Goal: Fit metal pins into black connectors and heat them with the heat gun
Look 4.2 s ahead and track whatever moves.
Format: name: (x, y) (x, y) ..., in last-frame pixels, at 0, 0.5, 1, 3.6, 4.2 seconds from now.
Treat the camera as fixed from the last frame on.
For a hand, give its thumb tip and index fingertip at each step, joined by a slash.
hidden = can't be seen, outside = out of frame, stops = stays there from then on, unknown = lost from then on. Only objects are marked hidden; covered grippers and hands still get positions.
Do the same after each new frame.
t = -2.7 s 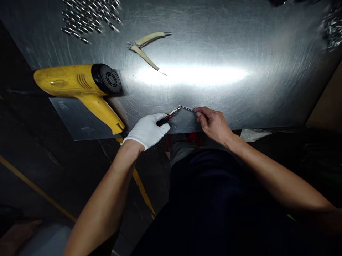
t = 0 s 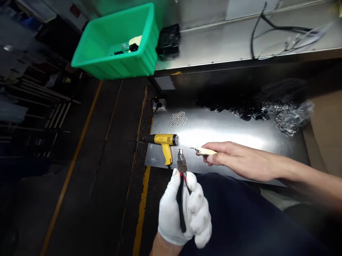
black and red pliers: (182, 178) (196, 181) (195, 182) (203, 191) (203, 193)
cream-handled cutters: (204, 151) (210, 154) (216, 156) (224, 165) (224, 166)
small metal pin piece: (181, 151) (195, 153) (194, 154) (202, 163) (203, 164)
left hand: (180, 172)/(191, 189) (191, 175)/(205, 200) (191, 176)/(206, 205) (196, 186)/(208, 213) (197, 187)/(209, 217)

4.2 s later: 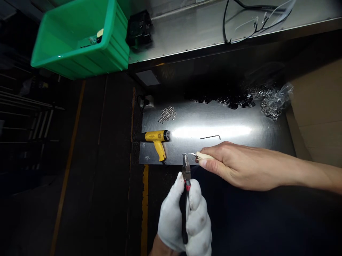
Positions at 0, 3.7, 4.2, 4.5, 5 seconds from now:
black and red pliers: (187, 184) (187, 176) (189, 178) (190, 181) (188, 181)
small metal pin piece: (186, 156) (189, 150) (189, 151) stops
left hand: (182, 179)/(192, 206) (187, 173)/(187, 197) (187, 176)/(190, 199) stops
right hand: (204, 167)/(217, 174) (203, 157)/(207, 170) (200, 160)/(212, 170) (201, 162)/(218, 170) (202, 161)/(219, 169)

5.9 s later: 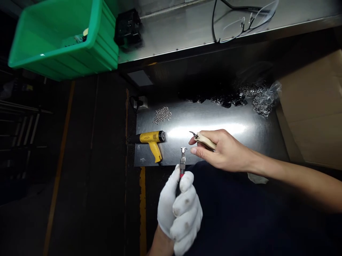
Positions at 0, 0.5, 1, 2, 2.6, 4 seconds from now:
black and red pliers: (182, 173) (187, 176) (193, 176) (198, 167) (203, 164) (193, 149)
cream-handled cutters: (204, 140) (201, 148) (203, 150) (216, 132) (280, 153) (265, 172)
small metal pin piece: (183, 149) (188, 151) (193, 152) (202, 153) (213, 151) (199, 137)
left hand: (180, 172)/(180, 190) (184, 172)/(189, 191) (187, 169)/(204, 186) (200, 171)/(205, 182) (209, 168)/(207, 175) (196, 151)/(197, 161)
right hand: (193, 150)/(208, 152) (199, 153)/(205, 156) (204, 153)/(213, 156) (205, 143)/(211, 147) (263, 152)/(263, 157) (260, 171)/(261, 173)

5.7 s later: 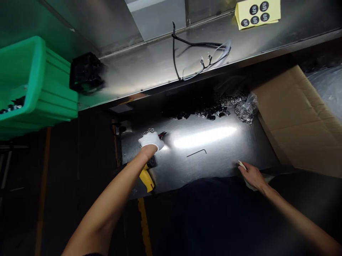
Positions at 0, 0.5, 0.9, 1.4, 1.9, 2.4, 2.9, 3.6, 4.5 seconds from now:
black and red pliers: (161, 136) (167, 131) (171, 128) (176, 124) (177, 132) (178, 133) (178, 131) (185, 148) (185, 195)
cream-handled cutters: (242, 166) (241, 164) (241, 164) (232, 155) (232, 154) (232, 154) (232, 153) hidden hidden
small metal pin piece: (166, 133) hidden hidden hidden hidden hidden hidden (187, 135) (189, 174)
small black connector: hidden hidden hidden hidden hidden hidden hidden (188, 137) (187, 177)
left hand: (165, 136)/(161, 133) (174, 127)/(170, 123) (175, 125)/(172, 122) (179, 129)/(175, 129) (183, 124)/(182, 127) (184, 123)/(183, 126) (183, 121)/(183, 125) (185, 148)/(191, 153) (193, 206)/(197, 193)
right hand: (237, 167)/(237, 166) (236, 166)/(236, 165) (236, 165)/(236, 165) (229, 158)/(231, 156) (228, 156)/(229, 155) (228, 156)/(230, 155) (228, 156)/(230, 155) (217, 149)/(218, 142) (190, 184)/(183, 171)

